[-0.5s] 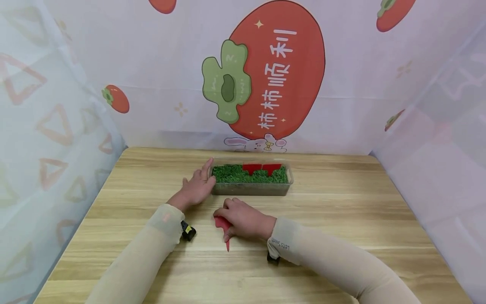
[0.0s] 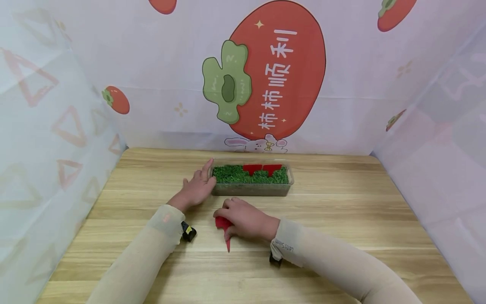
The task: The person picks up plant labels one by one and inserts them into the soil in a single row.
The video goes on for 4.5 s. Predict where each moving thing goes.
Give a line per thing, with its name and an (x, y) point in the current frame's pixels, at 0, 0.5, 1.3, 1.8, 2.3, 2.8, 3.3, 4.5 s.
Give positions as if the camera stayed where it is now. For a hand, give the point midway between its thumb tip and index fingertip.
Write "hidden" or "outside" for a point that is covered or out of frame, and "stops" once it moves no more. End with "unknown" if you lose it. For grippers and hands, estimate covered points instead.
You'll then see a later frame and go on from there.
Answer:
red T-shaped plant label: (225, 229) (229, 226) (234, 190) (234, 166) (228, 172) stops
right hand: (214, 229) (220, 221) (227, 186) (229, 160) (222, 166) (221, 162) (219, 166) (230, 163)

